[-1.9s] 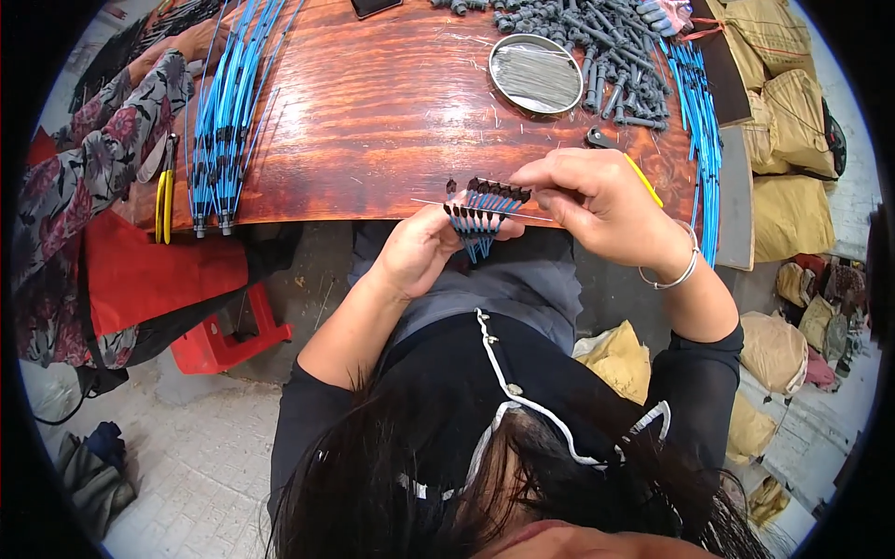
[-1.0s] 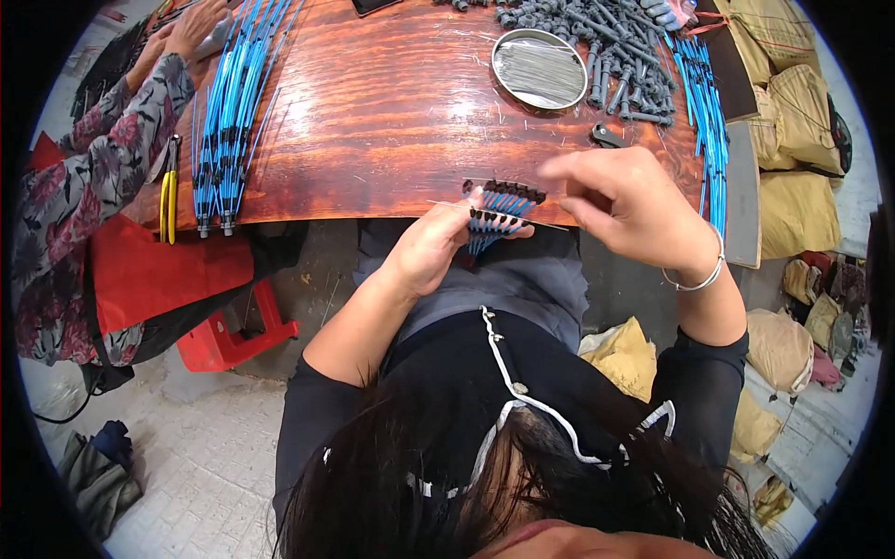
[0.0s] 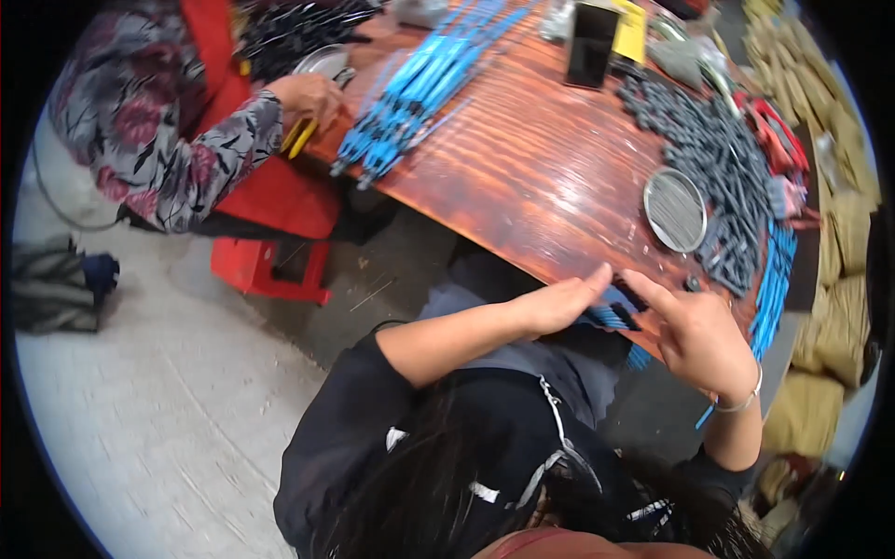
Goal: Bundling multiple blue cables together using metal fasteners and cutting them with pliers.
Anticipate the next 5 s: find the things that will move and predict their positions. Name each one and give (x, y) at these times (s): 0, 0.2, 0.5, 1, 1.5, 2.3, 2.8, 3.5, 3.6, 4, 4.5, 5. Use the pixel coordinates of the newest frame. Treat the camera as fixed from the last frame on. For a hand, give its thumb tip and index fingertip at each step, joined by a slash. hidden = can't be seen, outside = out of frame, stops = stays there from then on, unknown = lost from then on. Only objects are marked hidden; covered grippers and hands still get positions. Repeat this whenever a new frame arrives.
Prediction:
bundle of blue ribs with black tips: (613, 307) (603, 300) (601, 307) (594, 302) (594, 302) (583, 344) (553, 354) (553, 347) (547, 346) (557, 353) (543, 351) (540, 330)
left hand: (605, 264)/(619, 304) (598, 253)/(619, 297) (589, 258)/(612, 298) (581, 255)/(613, 298) (580, 254)/(615, 295) (583, 369)/(593, 359) (546, 376)/(565, 371) (547, 376)/(564, 374) (550, 376)/(564, 371) (549, 379)/(566, 376) (534, 389)/(549, 383) (527, 381)/(540, 372)
right hand: (660, 329)/(633, 275) (656, 315)/(626, 263) (653, 318)/(627, 271) (658, 324)/(665, 297) (647, 334)/(657, 328) (633, 297)/(632, 288) (584, 268)/(580, 233) (650, 176)/(653, 151) (616, 214)/(613, 193) (615, 329)/(611, 318) (578, 369)/(576, 360) (582, 348)/(582, 337)

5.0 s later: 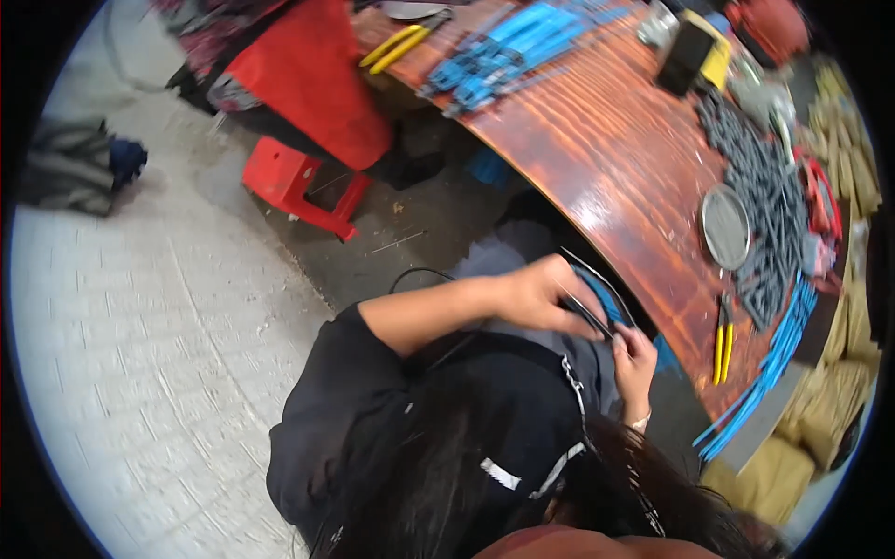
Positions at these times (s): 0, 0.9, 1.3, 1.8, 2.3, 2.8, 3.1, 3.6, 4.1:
bundle of blue ribs with black tips: (596, 302) (532, 330) (550, 326) (631, 278) (626, 314) (624, 302) (670, 254) (620, 283) (613, 283)
left hand: (586, 338)/(601, 332) (583, 365)/(580, 374) (585, 374)/(582, 376) (627, 308)/(635, 307) (632, 303)/(650, 276) (620, 287)/(641, 255) (627, 300)/(639, 295) (609, 306)/(630, 288) (612, 304)/(639, 281)
right hand: (618, 338)/(620, 328) (559, 353)/(605, 272) (567, 372)/(590, 276) (705, 261)/(708, 244) (642, 245)/(666, 267) (647, 240)/(672, 262) (636, 272)/(665, 295) (715, 260)/(720, 277) (645, 237)/(649, 235)

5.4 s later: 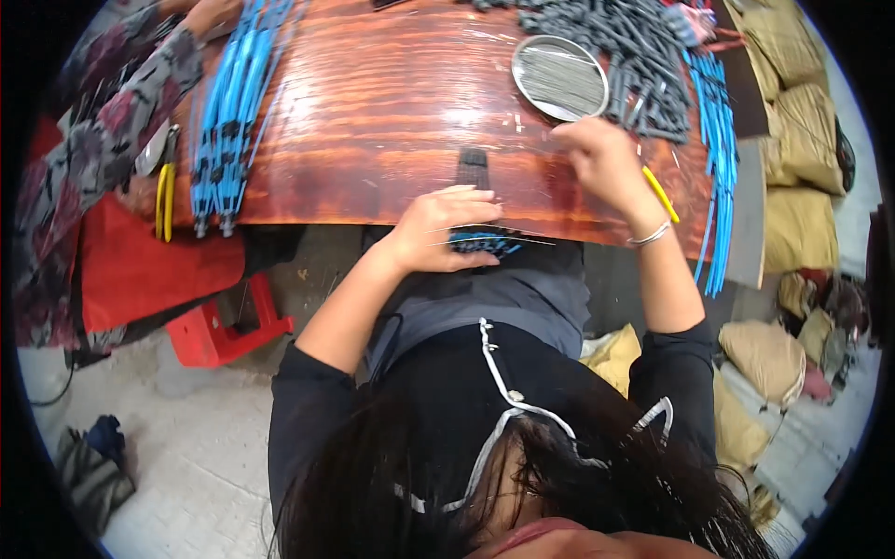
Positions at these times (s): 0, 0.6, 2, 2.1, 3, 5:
bundle of blue ribs with black tips: (478, 239) (479, 239) (480, 243) (480, 244) (485, 243) (533, 243)
thin metal wire: hidden (537, 167) (514, 156) (511, 154) (482, 151) hidden
left hand: (491, 259)/(501, 214) (492, 261)/(503, 214) (492, 261)/(504, 215) (493, 262)/(504, 216) (492, 263)/(506, 217) (429, 71)/(420, 57)
right hand: (577, 142)/(564, 130) (562, 171)/(555, 169) (548, 161)/(546, 163) (550, 157)/(544, 156) (516, 159)/(511, 152) (516, 248)/(512, 246)

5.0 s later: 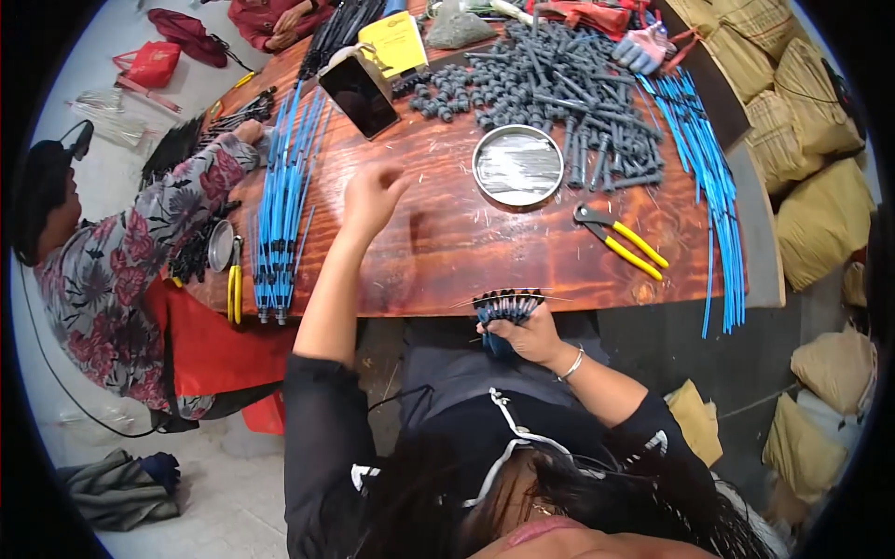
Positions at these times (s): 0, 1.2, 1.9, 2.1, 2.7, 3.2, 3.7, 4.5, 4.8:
bundle of blue ribs with black tips: (503, 316) (504, 317) (421, 327) (417, 322) (421, 316) (407, 323) (407, 332) (404, 328) (405, 325)
gray slotted plastic hub: hidden (296, 251) (346, 309) (350, 305) (350, 302) (356, 313) (364, 329) (364, 324) (362, 314)
left hand: (407, 188)/(400, 177) (278, 252)/(293, 244) (328, 310)/(345, 287) (334, 307)/(346, 283) (367, 322)/(343, 290) (384, 329)/(344, 298) (387, 344)/(361, 318) (381, 338)/(364, 309) (380, 327)/(361, 303)
right hand: (487, 322)/(487, 321) (493, 307)/(492, 308) (404, 337)/(413, 330) (401, 334)/(410, 325) (405, 330)/(409, 320) (404, 336)/(408, 332) (400, 352)/(412, 337) (403, 340)/(420, 325) (402, 345)/(419, 324)

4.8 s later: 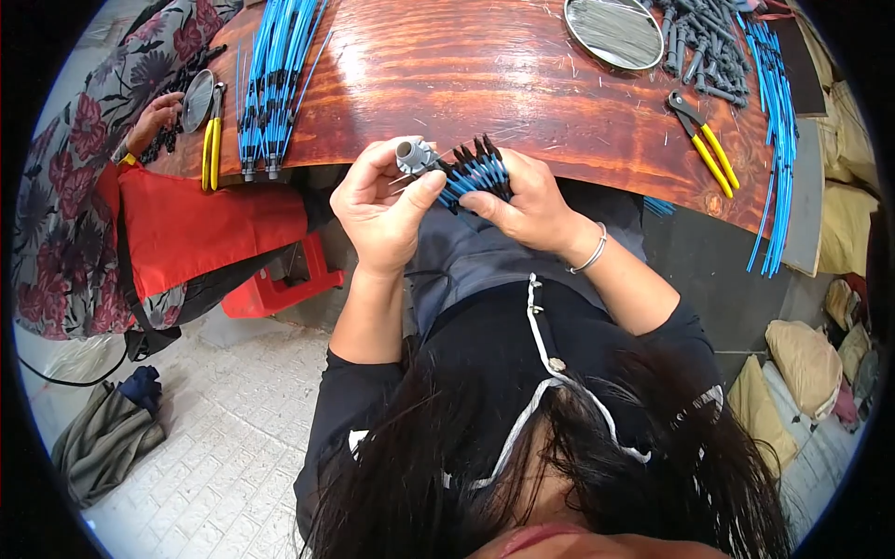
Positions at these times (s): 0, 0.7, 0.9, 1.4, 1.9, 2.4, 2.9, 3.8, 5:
bundle of blue ribs with black tips: (471, 177) (482, 180) (485, 181) (484, 202) (483, 201) (487, 159) (474, 154) (469, 165) (471, 191)
gray slotted plastic hub: (414, 155) (432, 174) (438, 179) (446, 200) (443, 196) (456, 119) (429, 116) (422, 126) (421, 167)
left hand: (441, 176)/(414, 139) (460, 207)/(437, 151) (460, 213)/(441, 156) (446, 242)/(462, 179) (436, 219)/(458, 171) (469, 141)/(455, 110) (447, 138)/(430, 105) (449, 145)/(426, 113) (467, 179)/(445, 145)
right hand: (460, 205)/(483, 179) (475, 193)/(486, 185) (474, 199)/(488, 192) (490, 213)/(489, 214) (482, 209)/(498, 218) (475, 155)/(483, 165) (489, 166)/(499, 150) (480, 178)/(482, 154) (484, 194)/(476, 186)

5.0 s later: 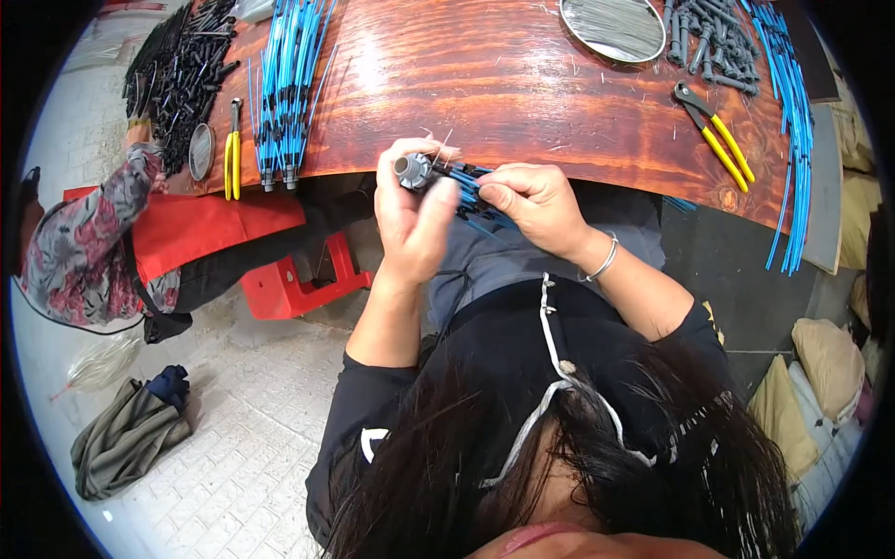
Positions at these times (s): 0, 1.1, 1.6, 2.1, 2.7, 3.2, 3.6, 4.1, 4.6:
bundle of blue ribs with black tips: (467, 193) (473, 195) (466, 217) (469, 214) (495, 217) (500, 230) (508, 229) (509, 224) (504, 243)
gray slotted plastic hub: (413, 170) (423, 189) (415, 190) (422, 181) (450, 178) (469, 184) (478, 187) (487, 186) (493, 223)
yellow-handled pliers: (715, 134) (715, 134) (715, 134) (698, 124) (736, 143) (623, 146) (583, 166) (576, 166) (595, 250)
left hand: (459, 180)/(435, 148) (477, 202)/(453, 174) (454, 183)/(439, 187) (472, 168)/(451, 172) (499, 174)/(478, 174) (516, 186)/(496, 179) (530, 195)/(508, 140) (536, 197)/(518, 151) (529, 270)/(521, 204)
right hand: (482, 195)/(476, 188) (488, 210)/(487, 206) (541, 182)/(539, 175) (712, 138)/(710, 103) (735, 127)/(726, 100) (618, 157)/(605, 127) (619, 175)/(578, 135) (606, 161)/(589, 125) (611, 306)/(606, 278)

